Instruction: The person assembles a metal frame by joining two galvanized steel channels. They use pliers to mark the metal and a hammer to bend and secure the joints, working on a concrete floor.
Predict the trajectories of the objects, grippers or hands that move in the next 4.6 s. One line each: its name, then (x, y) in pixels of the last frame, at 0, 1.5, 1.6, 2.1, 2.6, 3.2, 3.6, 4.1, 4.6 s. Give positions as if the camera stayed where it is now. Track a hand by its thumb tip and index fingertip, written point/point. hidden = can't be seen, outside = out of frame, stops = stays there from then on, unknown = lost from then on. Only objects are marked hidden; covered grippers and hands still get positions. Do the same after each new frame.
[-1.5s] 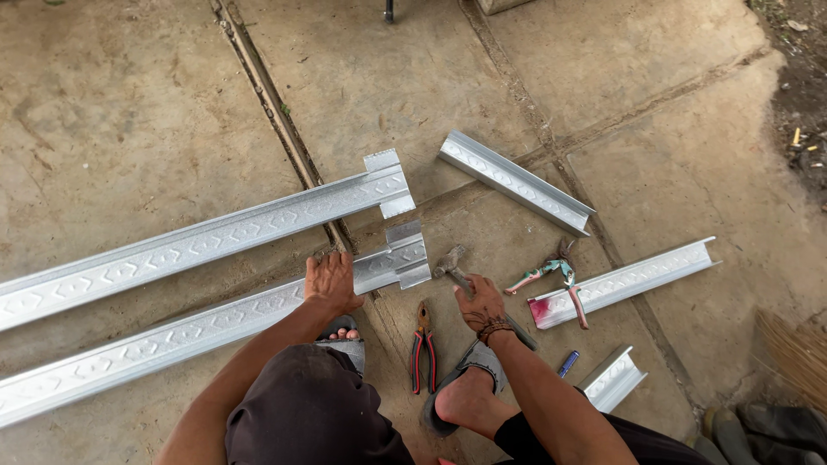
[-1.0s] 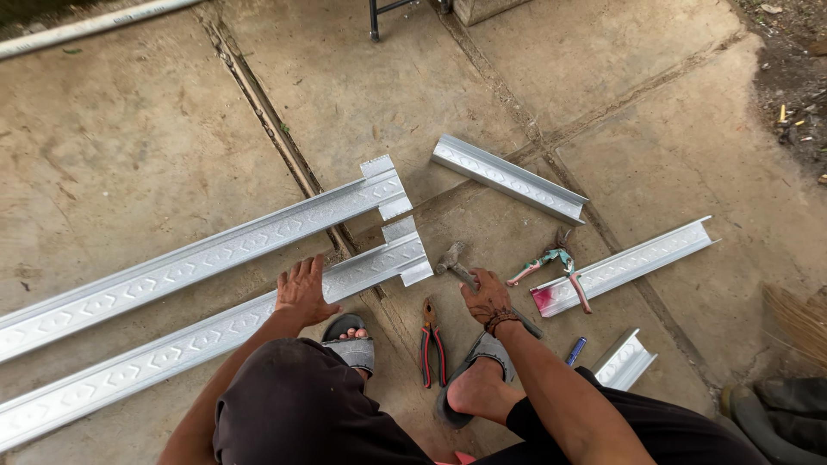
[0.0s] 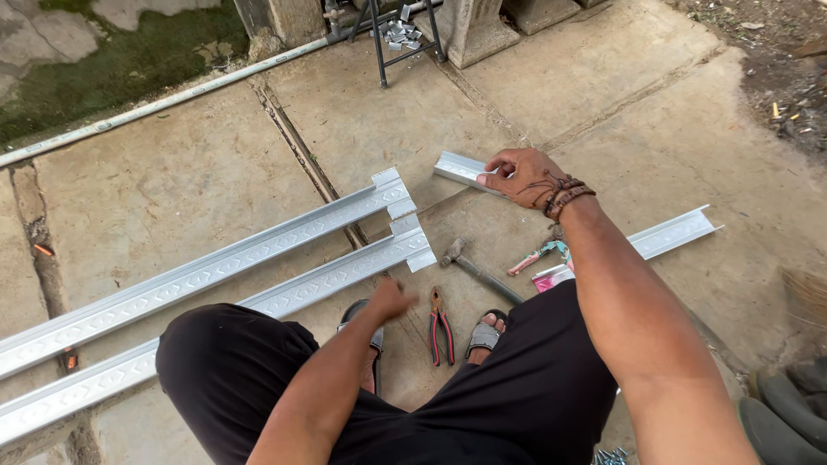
long galvanized steel channel with end tabs: (265, 306) (263, 284) (269, 295) (279, 311) (303, 312) (273, 321) (265, 328) stops
hammer with dark handle: (485, 278) (485, 278) (485, 278) (485, 278) (485, 278) (484, 292) (452, 278) (437, 279) (449, 272)
left hand: (429, 295)/(410, 289) (369, 286)/(364, 269) (371, 295)/(369, 286) (374, 309)/(366, 283) (386, 321)/(371, 286) (388, 331)/(366, 302) stops
right hand: (478, 181)/(488, 170) (484, 206)/(492, 204) (481, 200)/(488, 197) (489, 200)/(496, 200) (518, 238)/(525, 233) (496, 314)/(504, 305) (454, 294)/(468, 292) (443, 291)/(456, 295) (446, 284)/(465, 291)

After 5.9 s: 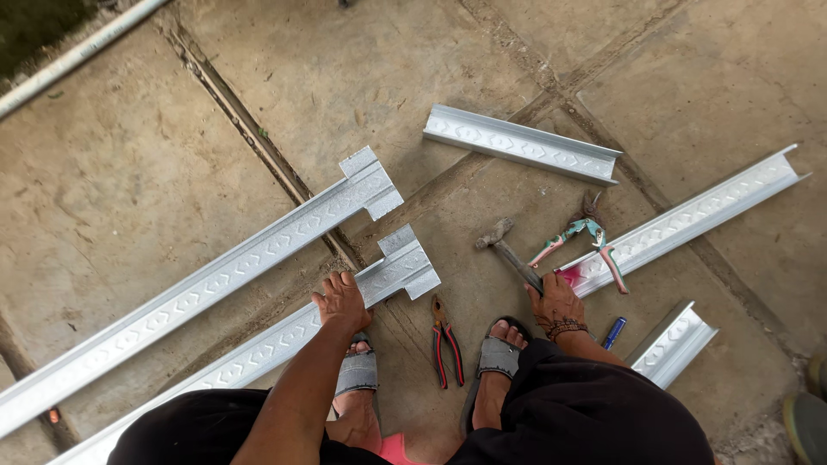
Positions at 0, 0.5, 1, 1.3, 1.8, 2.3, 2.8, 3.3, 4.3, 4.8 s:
long galvanized steel channel with end tabs: (252, 360) (351, 295) (351, 295) (117, 436) outside outside (150, 412) (168, 373) (299, 306) (299, 306)
left hand: (371, 314)/(345, 279) (383, 280)/(361, 240) (333, 264)/(286, 213) (326, 292)/(282, 241) (365, 268)/(336, 220) (396, 253)/(378, 214) (358, 266)/(325, 212) (359, 270)/(324, 210) (390, 210)/(358, 159) (364, 251)/(330, 195)
right hand: (525, 286)/(545, 287) (531, 207)/(539, 197) (322, 169)/(334, 159) (295, 310)/(312, 315) (342, 327)/(349, 330) (330, 316)/(336, 319) (337, 297)/(328, 315) (351, 260)/(344, 278) (520, 186)/(473, 212) unknown

